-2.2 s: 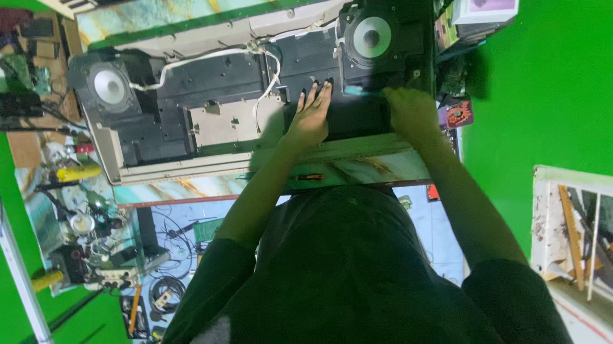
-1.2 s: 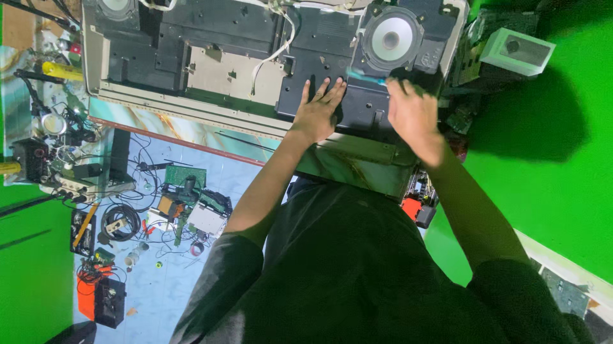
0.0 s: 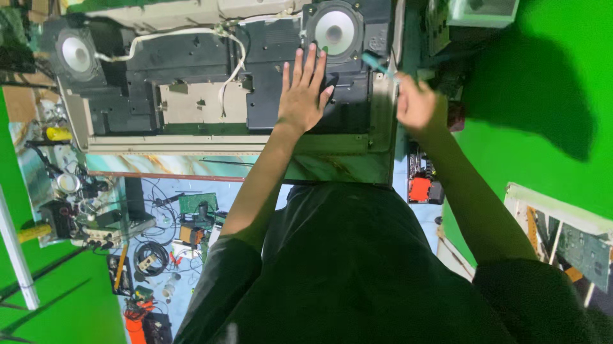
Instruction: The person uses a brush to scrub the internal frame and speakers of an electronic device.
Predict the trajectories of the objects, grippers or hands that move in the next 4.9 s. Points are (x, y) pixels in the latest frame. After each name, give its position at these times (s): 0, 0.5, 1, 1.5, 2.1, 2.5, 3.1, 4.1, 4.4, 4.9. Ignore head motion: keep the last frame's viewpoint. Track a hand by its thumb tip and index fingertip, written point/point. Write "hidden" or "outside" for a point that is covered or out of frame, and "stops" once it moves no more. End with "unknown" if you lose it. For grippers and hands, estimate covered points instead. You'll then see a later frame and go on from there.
teal toothbrush: (382, 68) (393, 64) (413, 48) (379, 85) (376, 85) (408, 32) (361, 37) (348, 46) (355, 38) (343, 47)
left hand: (330, 87)/(322, 52) (327, 86)/(323, 53) (319, 89)/(323, 51) (308, 97)/(322, 50) (310, 100)/(322, 51) (312, 100)/(324, 49) (312, 101)/(323, 47) (324, 104)/(311, 49) stops
right hand: (407, 95)/(399, 78) (419, 83)/(410, 67) (430, 75)/(424, 61) (399, 97)/(395, 89) (397, 99)/(394, 92) (425, 59)/(419, 36) (393, 52)/(383, 39) (383, 66)/(365, 44) (386, 58)/(370, 38) (377, 72)/(357, 45)

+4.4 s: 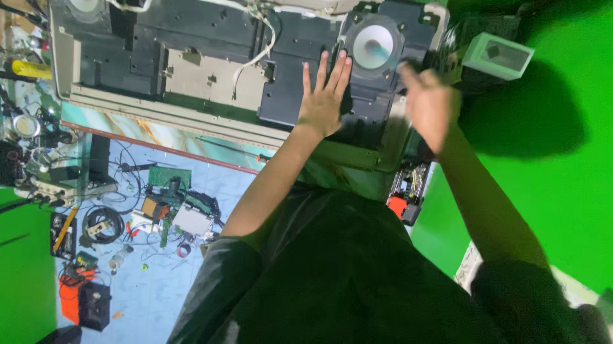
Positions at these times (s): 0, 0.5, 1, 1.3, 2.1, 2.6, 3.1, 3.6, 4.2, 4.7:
teal toothbrush: (389, 59) (375, 64) (378, 56) (368, 56) (358, 45) (379, 24) (370, 61) (366, 48) (372, 69) (394, 66)
left hand: (336, 114)/(345, 59) (340, 114)/(344, 57) (338, 112)/(348, 54) (338, 110)/(349, 52) (335, 105)/(349, 49) (334, 113)/(345, 57) (327, 92)/(326, 50) (328, 92)/(325, 53) (339, 85)/(331, 49) (330, 108)/(344, 54)
right hand: (413, 86)/(403, 63) (400, 96)/(388, 66) (389, 95)/(387, 60) (392, 93)/(387, 57) (381, 88)/(370, 54) (397, 67)/(391, 29) (403, 79)/(383, 64) (408, 63)/(382, 49) (394, 94)/(381, 71) (413, 100)/(405, 74)

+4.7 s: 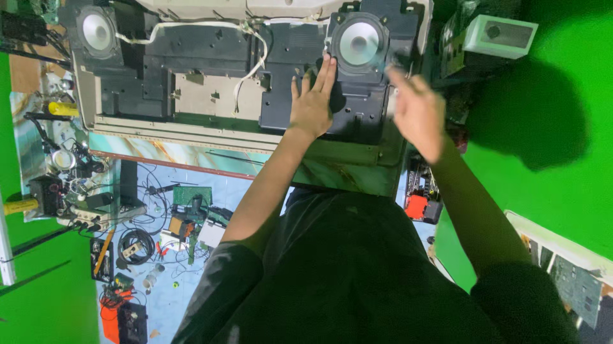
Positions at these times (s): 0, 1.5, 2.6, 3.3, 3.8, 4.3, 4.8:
teal toothbrush: (379, 64) (365, 31) (380, 42) (380, 50) (374, 47) (368, 47) (366, 52)
left hand: (325, 112)/(330, 59) (345, 64)/(323, 32) (347, 63)/(327, 30) (346, 63)/(327, 30) (346, 73)/(328, 38) (323, 80)/(304, 52) (329, 81)/(315, 50)
right hand: (403, 94)/(391, 70) (383, 69)/(376, 39) (395, 86)/(396, 54) (396, 97)/(392, 63) (392, 83)/(384, 52) (383, 68)/(368, 48) (388, 79)/(372, 55)

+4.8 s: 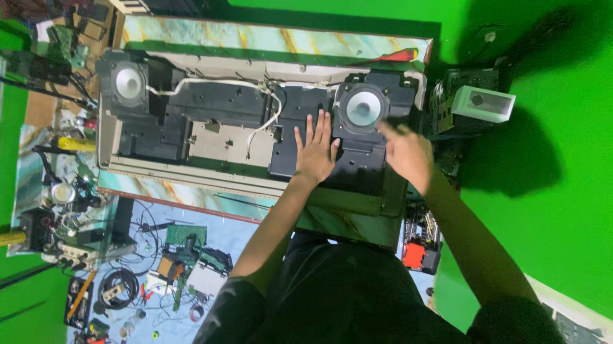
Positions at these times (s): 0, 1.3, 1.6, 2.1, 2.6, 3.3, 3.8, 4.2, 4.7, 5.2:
teal toothbrush: (370, 119) (375, 97) (361, 116) (361, 134) (370, 129) (374, 116) (376, 116) (364, 130) (366, 134) (388, 119)
left hand: (336, 141)/(326, 114) (346, 137)/(330, 110) (346, 137)/(329, 111) (347, 137)/(331, 110) (349, 137)/(332, 110) (350, 137)/(333, 109) stops
right hand: (389, 143)/(375, 122) (401, 120)/(386, 100) (393, 133)/(374, 116) (384, 164)/(374, 138) (387, 153)/(381, 130) (393, 148)/(382, 122) (397, 143)/(383, 123) (391, 145)/(371, 128) (397, 155)/(381, 137) (401, 153)/(390, 128)

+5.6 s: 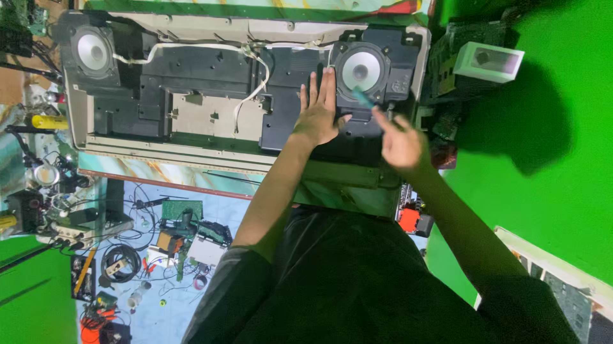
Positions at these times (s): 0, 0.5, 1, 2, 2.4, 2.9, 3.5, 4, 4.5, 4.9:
teal toothbrush: (366, 100) (370, 65) (359, 57) (366, 73) (371, 53) (364, 86) (391, 56) (396, 55) (364, 93) (370, 82)
left hand: (349, 118)/(330, 71) (349, 125)/(328, 70) (349, 123)/(324, 72) (346, 113)/(322, 71) (340, 105)/(321, 72) stops
right hand: (393, 132)/(381, 104) (389, 99)/(375, 72) (382, 89)/(365, 64) (393, 99)/(379, 72) (391, 85)/(376, 62) (398, 105)/(381, 85) (402, 91)/(392, 65) (405, 97)/(397, 70) (386, 116)/(372, 91) (387, 118)/(376, 88)

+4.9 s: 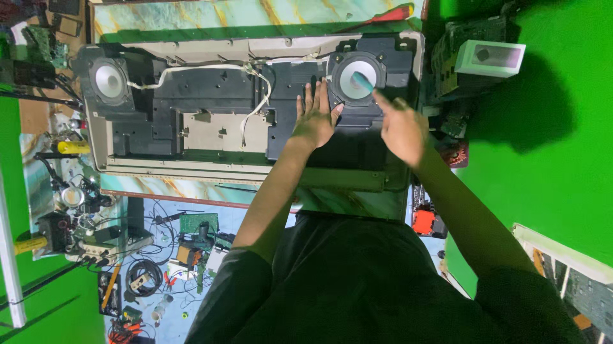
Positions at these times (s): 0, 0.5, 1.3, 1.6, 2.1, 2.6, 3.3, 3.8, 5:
teal toothbrush: (367, 85) (369, 86) (353, 97) (374, 87) (379, 93) (339, 123) (375, 114) (391, 96) (381, 72)
left hand: (341, 106)/(322, 79) (341, 107)/(321, 81) (341, 106)/(321, 79) (341, 105)/(323, 80) (340, 106)/(323, 80) (321, 98)/(308, 77) (333, 103)/(324, 75) (343, 111)/(336, 80) (346, 112)/(338, 81)
right hand: (387, 119)/(373, 90) (389, 116)/(373, 93) (373, 130)/(362, 99) (383, 129)/(372, 102) (391, 135)/(384, 108) (368, 155)/(360, 133) (392, 151)/(386, 131) (404, 134)/(407, 104) (397, 112)/(400, 78)

